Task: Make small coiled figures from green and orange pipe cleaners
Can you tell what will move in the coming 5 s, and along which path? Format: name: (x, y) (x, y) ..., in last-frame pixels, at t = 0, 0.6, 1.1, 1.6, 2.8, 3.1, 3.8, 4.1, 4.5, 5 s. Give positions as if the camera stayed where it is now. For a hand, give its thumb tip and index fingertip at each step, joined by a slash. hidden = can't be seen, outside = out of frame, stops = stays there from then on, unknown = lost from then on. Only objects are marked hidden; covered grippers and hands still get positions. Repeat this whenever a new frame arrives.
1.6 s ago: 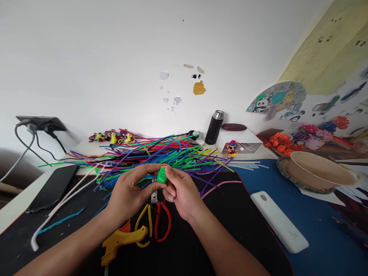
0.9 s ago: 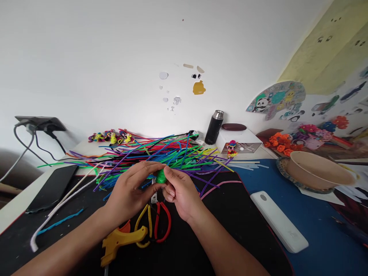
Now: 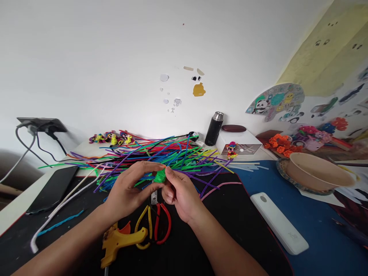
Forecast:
green and orange coiled pipe cleaner figure: (160, 176) (160, 173) (154, 169) (152, 176) (154, 180) (154, 179) (141, 155) (136, 152) (135, 152) (126, 144)
yellow hot glue gun: (118, 242) (118, 242) (118, 242) (118, 242) (118, 242) (118, 242) (118, 242) (113, 242) (113, 242) (157, 175)
left hand: (162, 184)/(162, 171) (161, 180)/(159, 167) (152, 172)/(153, 164) (154, 176)/(157, 172) (155, 180)/(159, 175) (155, 180)/(158, 174) (140, 156)/(142, 151) (134, 152)/(137, 147) (133, 153)/(137, 147) (124, 146)/(127, 139)
right hand: (166, 166)/(166, 184) (167, 165)/(170, 192) (167, 164)/(165, 175) (159, 175)/(157, 174) (163, 175)/(161, 178) (162, 174)/(162, 177) (128, 216)/(134, 210) (103, 273)/(119, 230) (114, 260)/(125, 237) (157, 173)/(151, 180)

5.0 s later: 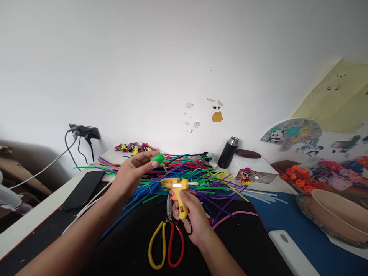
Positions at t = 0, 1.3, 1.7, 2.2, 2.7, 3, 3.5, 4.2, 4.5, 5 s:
green and orange coiled pipe cleaner figure: (159, 159) (172, 174) stops
yellow hot glue gun: (179, 191) (196, 186) stops
left hand: (159, 161)/(158, 155) (176, 180)/(172, 170) (175, 178)/(172, 170) (174, 176)/(172, 168) (174, 177)/(171, 168) (176, 181)/(172, 169) (177, 182)/(172, 170) (173, 178)/(170, 169) stops
right hand: (181, 189)/(171, 195) (196, 182)/(185, 199) (196, 182)/(186, 199) (196, 182)/(186, 201) (196, 182)/(186, 202) stops

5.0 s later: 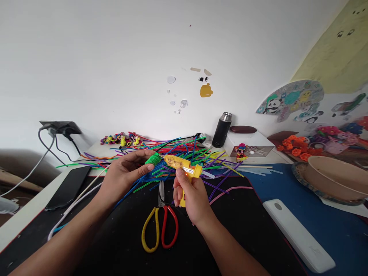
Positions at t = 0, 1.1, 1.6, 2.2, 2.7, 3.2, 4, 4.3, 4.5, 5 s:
green and orange coiled pipe cleaner figure: (154, 159) (155, 159) (152, 159) (143, 152) (137, 150) (151, 160) (165, 175) stops
yellow hot glue gun: (183, 169) (183, 169) (183, 170) (177, 173) (132, 224) (122, 241) (130, 244) stops
left hand: (155, 165)/(152, 155) (156, 165)/(154, 156) (155, 165)/(152, 154) (146, 157)/(140, 146) (142, 154)/(140, 144) (154, 166)/(152, 156) (164, 183)/(166, 170) stops
right hand: (178, 166)/(175, 188) (178, 167)/(175, 188) (178, 166)/(175, 188) (172, 170)/(167, 188) (129, 239)/(142, 229) (119, 259)/(133, 231) (175, 166)/(173, 184) (173, 168)/(171, 182) stops

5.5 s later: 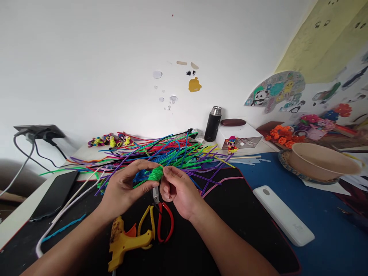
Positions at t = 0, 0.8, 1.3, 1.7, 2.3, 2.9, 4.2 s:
left hand: (157, 182)/(156, 168) (158, 182)/(157, 168) (158, 182)/(157, 168) (159, 181)/(158, 168) (160, 181)/(158, 168) (160, 181)/(159, 168) (161, 180)/(161, 163)

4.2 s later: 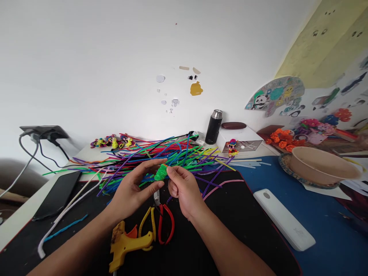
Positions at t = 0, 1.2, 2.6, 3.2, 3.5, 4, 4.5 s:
left hand: (163, 181)/(163, 164) (159, 169)/(163, 167) (165, 181)/(163, 170) stops

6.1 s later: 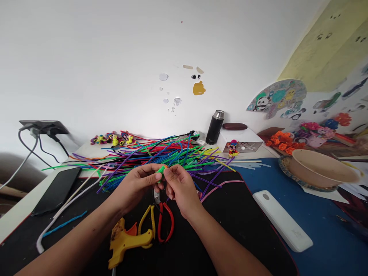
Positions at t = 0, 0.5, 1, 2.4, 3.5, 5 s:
left hand: (164, 175)/(166, 171) (160, 170)/(162, 164) (165, 176)/(164, 166) (164, 178)/(162, 169) (159, 170)/(161, 168) (160, 173)/(163, 164)

